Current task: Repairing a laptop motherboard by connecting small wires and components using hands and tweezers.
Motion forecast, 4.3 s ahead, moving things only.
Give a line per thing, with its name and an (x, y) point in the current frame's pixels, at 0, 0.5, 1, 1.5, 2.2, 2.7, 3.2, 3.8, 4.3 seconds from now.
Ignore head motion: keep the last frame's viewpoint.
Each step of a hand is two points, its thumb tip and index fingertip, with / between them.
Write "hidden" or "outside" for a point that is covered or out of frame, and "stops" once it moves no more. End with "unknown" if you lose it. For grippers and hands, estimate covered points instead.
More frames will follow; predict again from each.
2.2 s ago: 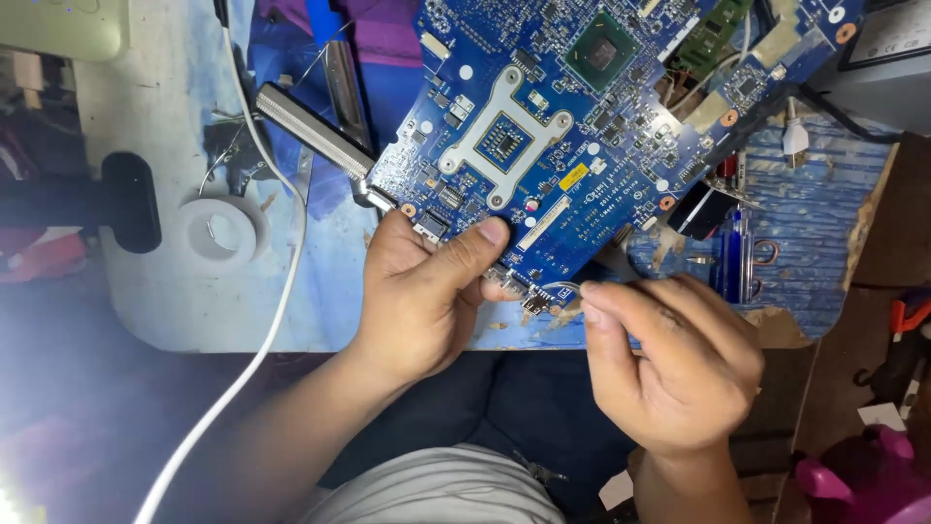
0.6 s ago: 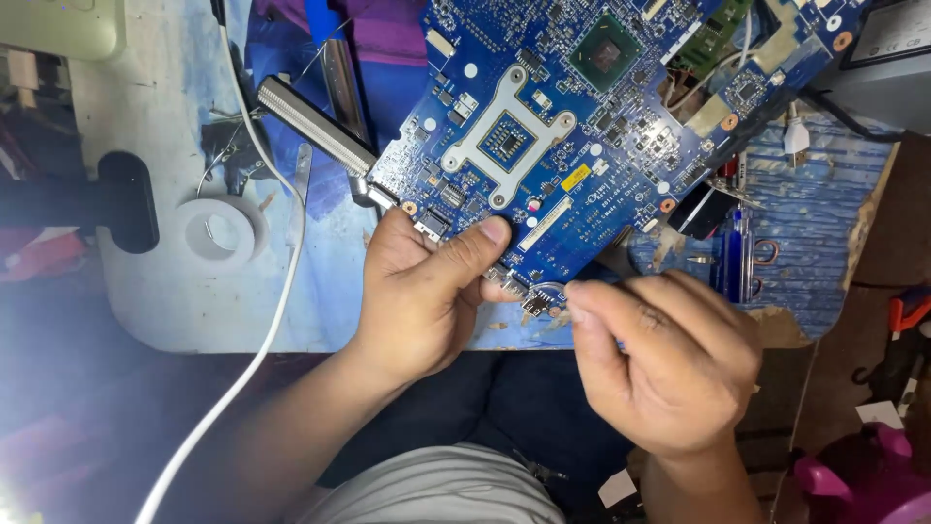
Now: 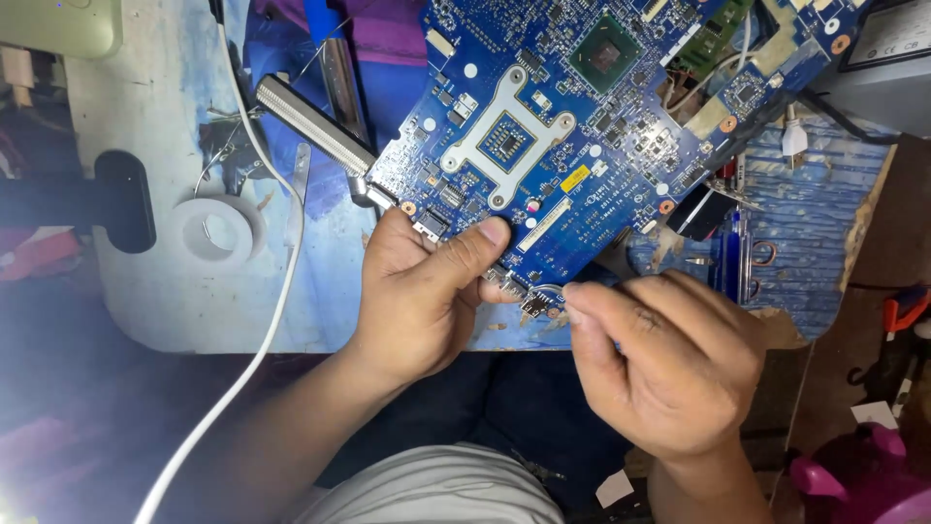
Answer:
left hand: (504, 229)/(501, 178) (503, 228)/(505, 188) (504, 230)/(512, 191) (505, 231)/(517, 200) (507, 233)/(520, 207) (506, 233)/(518, 204) (506, 233)/(517, 211) (505, 234)/(518, 220) (509, 234)/(522, 230)

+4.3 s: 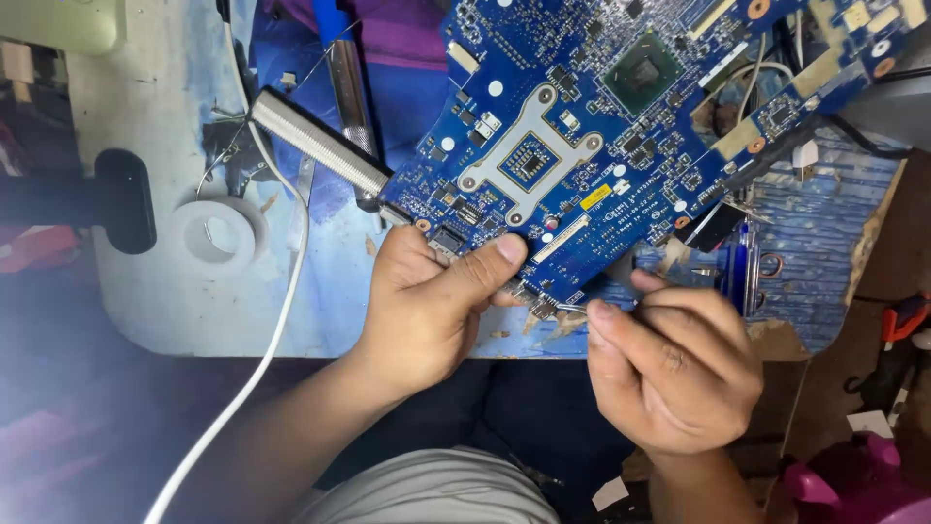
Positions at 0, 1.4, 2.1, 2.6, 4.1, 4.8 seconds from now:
blue laptop motherboard: (617, 131) (616, 128) (614, 129) (612, 148) stops
curved metal tweezers: (580, 309) (571, 300) (564, 305) (562, 316) stops
left hand: (522, 243)/(534, 238) (520, 241)/(529, 211) (520, 242)/(526, 211) (522, 253)/(530, 231) (522, 255)/(531, 247) (522, 252)/(527, 258)
right hand: (596, 317)/(599, 310) (584, 321)/(585, 303) (577, 324)/(576, 306) (579, 333)/(576, 315) (581, 337)/(576, 313) (574, 334)/(566, 311)

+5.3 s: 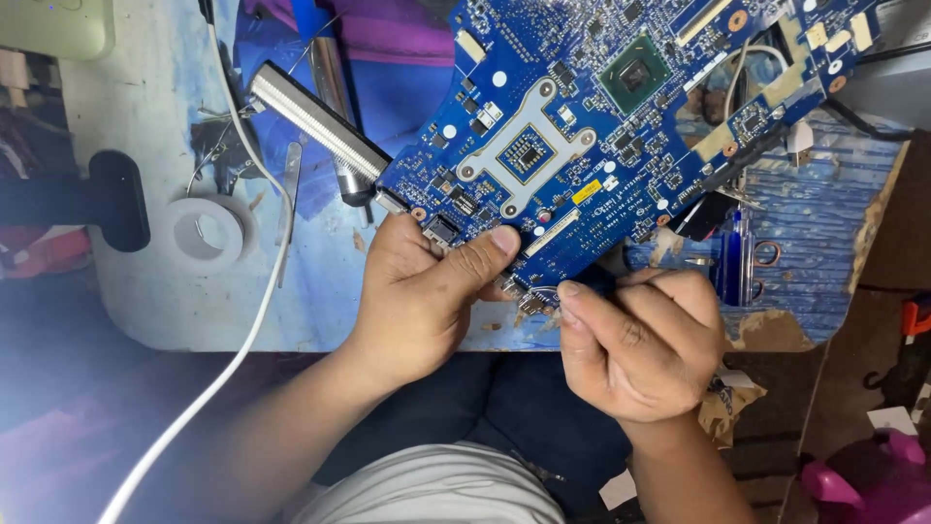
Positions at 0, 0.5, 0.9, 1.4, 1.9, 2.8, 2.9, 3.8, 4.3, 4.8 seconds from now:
curved metal tweezers: (553, 291) (551, 294) (543, 293) (544, 292) (543, 295) (561, 289) (571, 284) (573, 291) (570, 297) (565, 303)
left hand: (515, 234)/(524, 211) (513, 230)/(522, 236) (513, 234)/(527, 237) (514, 234)/(524, 244) (515, 236)/(529, 230) (514, 237)/(527, 214) (516, 236)/(528, 211) (514, 239)/(526, 210) (516, 239)/(526, 213) (515, 238)/(523, 219)
right hand: (573, 310)/(567, 289) (573, 306)/(561, 293) (568, 309)/(554, 289) (568, 312)/(556, 292) (571, 309)/(553, 293) (586, 306)/(571, 283) (596, 292)/(582, 279) (600, 305)/(583, 287) (597, 311)/(579, 292) (594, 319)/(572, 298)

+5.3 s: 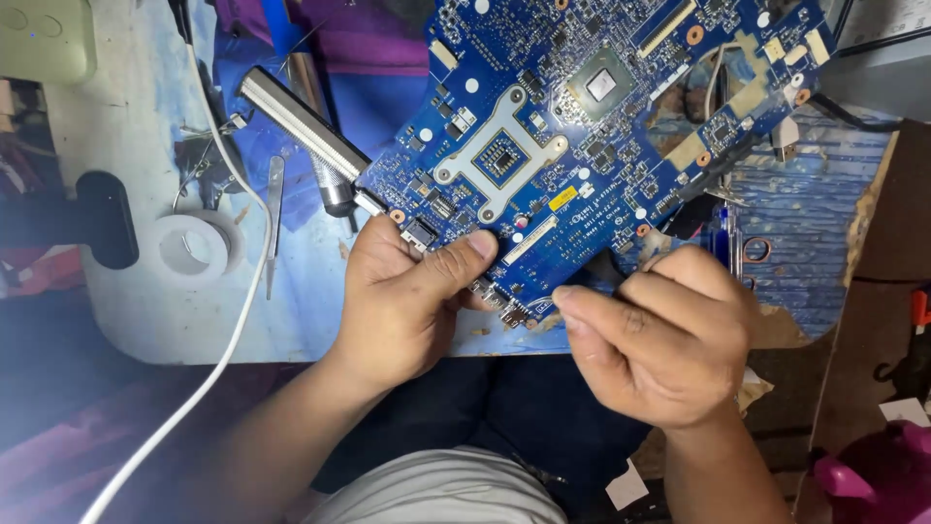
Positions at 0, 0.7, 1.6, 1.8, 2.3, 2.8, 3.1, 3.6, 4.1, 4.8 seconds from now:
curved metal tweezers: (548, 298) (552, 302) (550, 307) (553, 309) (553, 308) (553, 309) (558, 306) (567, 307) (557, 313) (554, 304)
right hand: (574, 315)/(558, 294) (576, 314)/(561, 297) (576, 322)/(559, 303) (577, 324)/(562, 306) (581, 327)/(563, 306) (580, 326)/(563, 307) (583, 321)/(569, 302) (590, 317)/(579, 300) (577, 327)/(569, 309) (578, 317)/(564, 301)

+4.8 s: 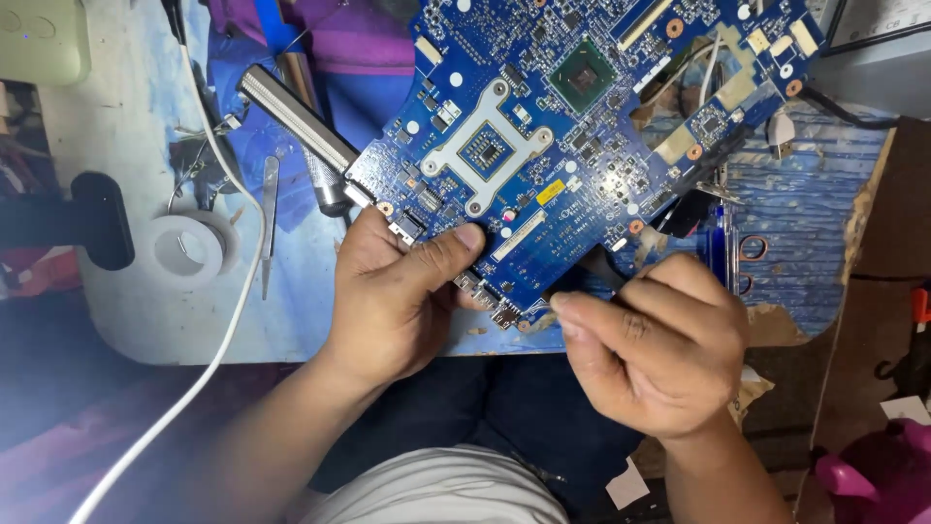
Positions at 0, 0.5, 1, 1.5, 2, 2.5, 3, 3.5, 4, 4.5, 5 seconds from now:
curved metal tweezers: (545, 304) (546, 302) (539, 305) (539, 302) (536, 304) (536, 302) (545, 296) (536, 301) (529, 299) (526, 301) (604, 288)
left hand: (477, 233)/(483, 210) (478, 235)/(485, 208) (480, 236)/(483, 201) (478, 233)/(483, 212) (479, 236)/(483, 209) (477, 239)/(480, 228) (475, 238)/(482, 229) (477, 239)/(483, 221) (476, 236)/(477, 241) (477, 236)/(481, 219) (466, 236)/(471, 200)
right hand: (569, 316)/(556, 301) (568, 310)/(556, 299) (561, 313)/(549, 301) (561, 315)/(547, 299) (559, 315)/(544, 301) (566, 312)/(545, 296) (570, 305)/(556, 291) (560, 311)/(543, 296) (553, 306)/(536, 291) (550, 313)/(532, 296) (610, 321)/(611, 273)

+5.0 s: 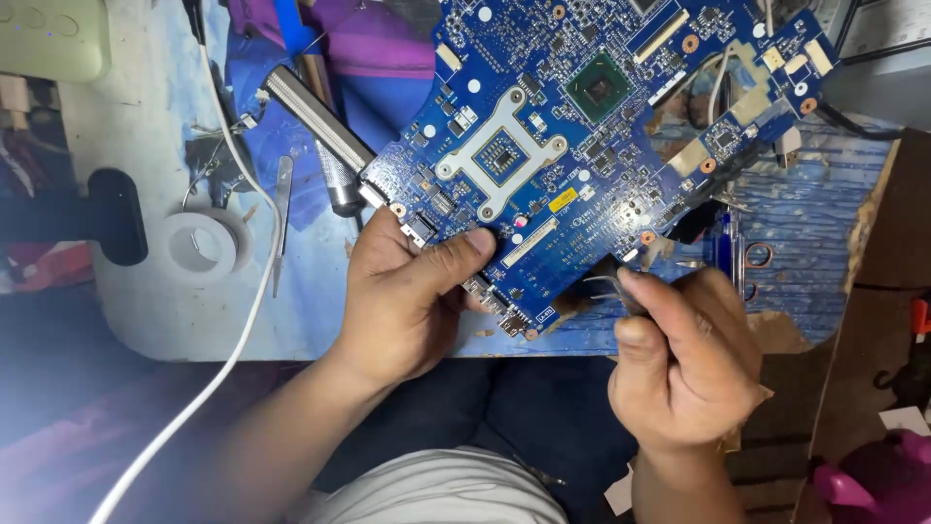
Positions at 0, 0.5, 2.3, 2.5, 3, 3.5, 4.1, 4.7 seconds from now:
blue laptop motherboard: (580, 135) (583, 141) (782, 237) (674, 437) (592, 365) (566, 377) (566, 397) (564, 402)
curved metal tweezers: (623, 291) (546, 418) outside (802, 338) (759, 231) (685, 269) (626, 301) (620, 299)
left hand: (489, 239)/(493, 202) (496, 245)/(502, 213) outside (578, 438)/(557, 224) (544, 288)/(587, 253) (533, 305)/(584, 286) (534, 324)/(584, 298) (534, 330)/(583, 301)
right hand: (628, 324)/(630, 276) (582, 365)/(513, 352) (892, 247)/outside (690, 328)/(703, 301) (641, 275)/(684, 163) (667, 304)/(681, 247) (650, 305)/(631, 281) (637, 305)/(619, 284)

